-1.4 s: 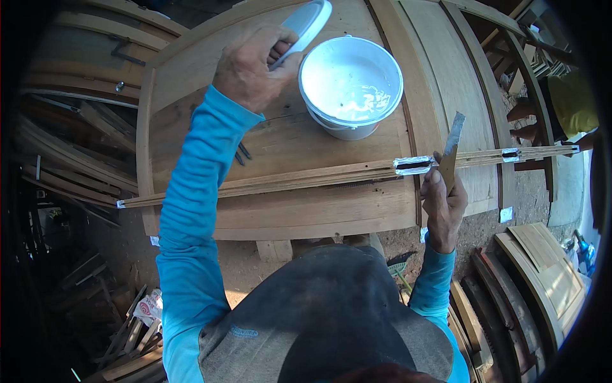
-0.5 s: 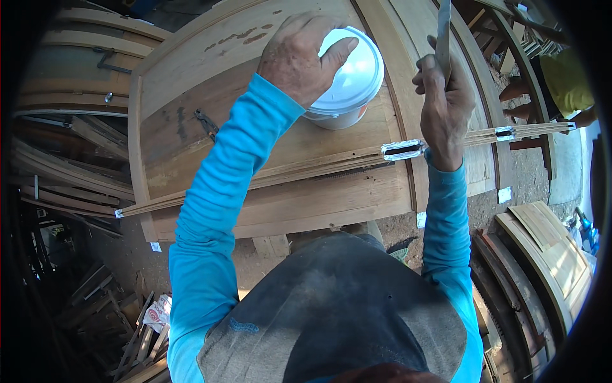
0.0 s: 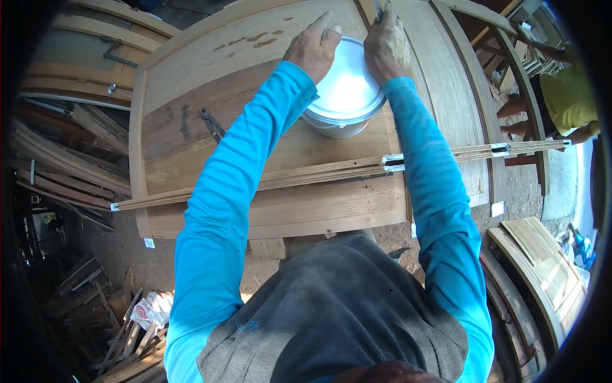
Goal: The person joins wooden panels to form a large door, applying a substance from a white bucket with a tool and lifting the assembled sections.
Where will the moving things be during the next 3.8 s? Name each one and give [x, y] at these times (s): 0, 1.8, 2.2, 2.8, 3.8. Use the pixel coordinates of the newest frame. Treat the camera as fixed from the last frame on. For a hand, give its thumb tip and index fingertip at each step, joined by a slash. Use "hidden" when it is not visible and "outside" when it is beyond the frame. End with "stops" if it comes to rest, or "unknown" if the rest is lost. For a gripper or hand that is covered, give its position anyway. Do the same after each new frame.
white plastic bucket: [340, 110] [161, 288] [137, 351] [181, 293] [247, 199]
round white bucket lid: [341, 79] [227, 138] [146, 314] [159, 302] [234, 204]
flat wooden glue spatula: [379, 10] [407, 230] [231, 299] [183, 263] [243, 239]
right hand: [380, 19]/[388, 9] [430, 202]/[480, 145] [245, 295]/[260, 263] [201, 270]/[208, 258] [258, 238]/[263, 233]

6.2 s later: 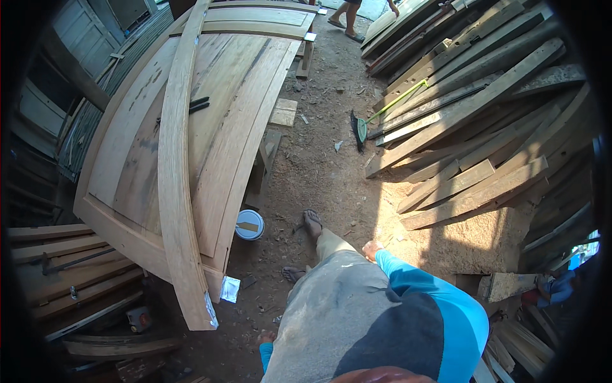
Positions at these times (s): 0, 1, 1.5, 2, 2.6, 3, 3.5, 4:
left hand: [259, 328]/[262, 326] [275, 275]/[275, 276] [281, 266]/[281, 268] [278, 254]/[280, 256] [285, 239]/[287, 241] [292, 232]/[292, 235] [300, 241]/[301, 243] [294, 249]/[295, 251]
right hand: [364, 252]/[366, 251] [381, 233]/[386, 230] [371, 220]/[374, 225] [374, 203]/[375, 206] [369, 177]/[371, 182] [373, 159]/[371, 161] [377, 182]/[381, 184] [364, 160]/[366, 165]

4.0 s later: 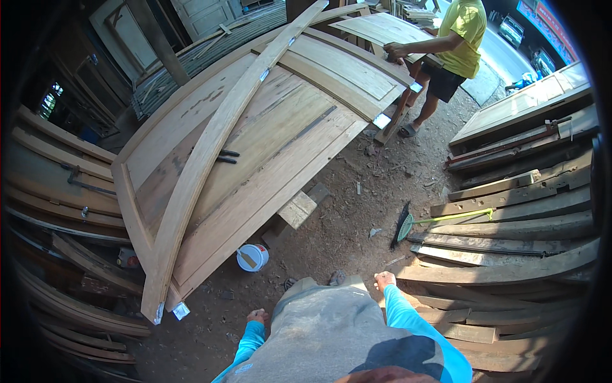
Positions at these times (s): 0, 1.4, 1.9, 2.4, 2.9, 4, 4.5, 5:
left hand: [263, 308]/[264, 309] [308, 272]/[304, 274] [323, 242]/[319, 247] [360, 214]/[357, 220] [367, 209]/[367, 213] [393, 153]/[388, 159] [393, 104]/[394, 114] [385, 101]/[385, 108]
right hand: [376, 275]/[376, 279] [403, 246]/[403, 250] [423, 199]/[422, 203] [438, 181]/[438, 184] [433, 164]/[432, 168] [442, 140]/[440, 146] [448, 106]/[443, 112] [435, 86]/[428, 95]

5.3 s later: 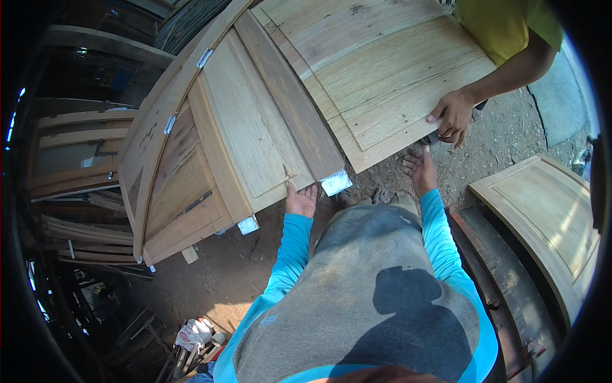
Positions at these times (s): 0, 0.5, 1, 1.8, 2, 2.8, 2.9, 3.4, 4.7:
wide raised wooden panel: [373, 65] [371, 66] [382, 83] [370, 93] [370, 88] [377, 61] [373, 61] [365, 75] [354, 88]
left hand: [286, 182]/[300, 176] [285, 182]/[298, 175] [282, 184]/[293, 177] [286, 180]/[304, 181] [285, 182]/[302, 181] [290, 180]/[308, 180] [290, 181]/[308, 181] [294, 180]/[310, 180] [308, 174]/[318, 176]
right hand: [428, 147]/[408, 152] [419, 143]/[403, 144] [395, 135]/[389, 135] [390, 136]/[384, 140] [391, 136]/[385, 139] [388, 138]/[383, 140] [386, 138]/[381, 140] [386, 136]/[380, 141] [380, 137]/[376, 139]

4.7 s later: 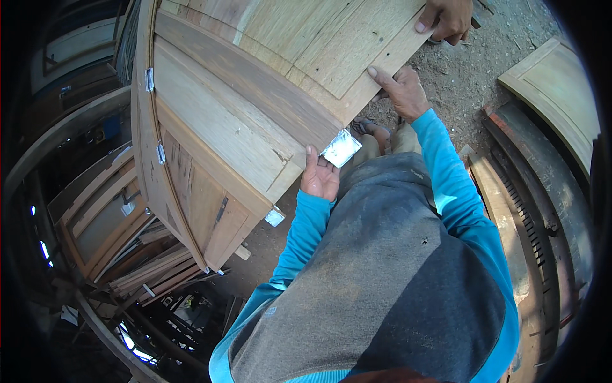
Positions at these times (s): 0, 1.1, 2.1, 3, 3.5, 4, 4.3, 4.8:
wide raised wooden panel: [306, 24] outside [351, 8] [347, 3] outside stops
left hand: [306, 149]/[322, 140] [312, 152]/[326, 141] [300, 151]/[323, 139] [297, 157]/[320, 139] [300, 158]/[320, 141] [304, 166]/[321, 150] [343, 217]/[350, 215] [345, 223]/[347, 222]
right hand: [372, 71]/[369, 72] [391, 40]/[397, 35] [437, 40]/[411, 26] [439, 37]/[412, 26] [446, 45]/[422, 33] [428, 59]/[409, 60] [452, 141]/[455, 144] [436, 128]/[439, 129]

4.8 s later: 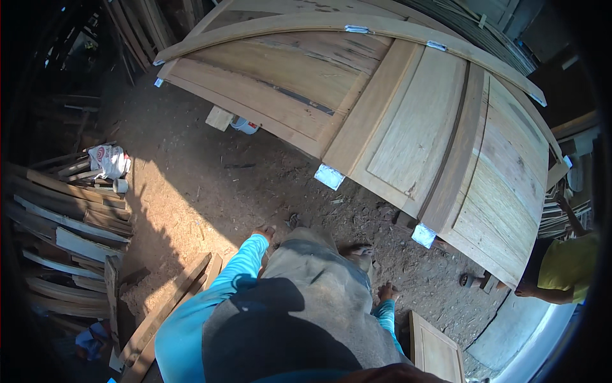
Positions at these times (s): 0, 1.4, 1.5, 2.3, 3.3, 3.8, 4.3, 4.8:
left hand: [274, 228]/[271, 228] [197, 162]/[199, 166] [197, 159]/[198, 163] [202, 147]/[202, 150] [201, 144]/[199, 150] [197, 146]/[194, 151] [207, 139]/[208, 142] [203, 140]/[203, 142]
right hand: [389, 282]/[387, 284] [290, 176]/[294, 183] [290, 183]/[293, 189] [246, 219]/[248, 225] [262, 228]/[262, 233] [253, 224]/[254, 230] [258, 227]/[257, 232] [263, 220]/[264, 228]

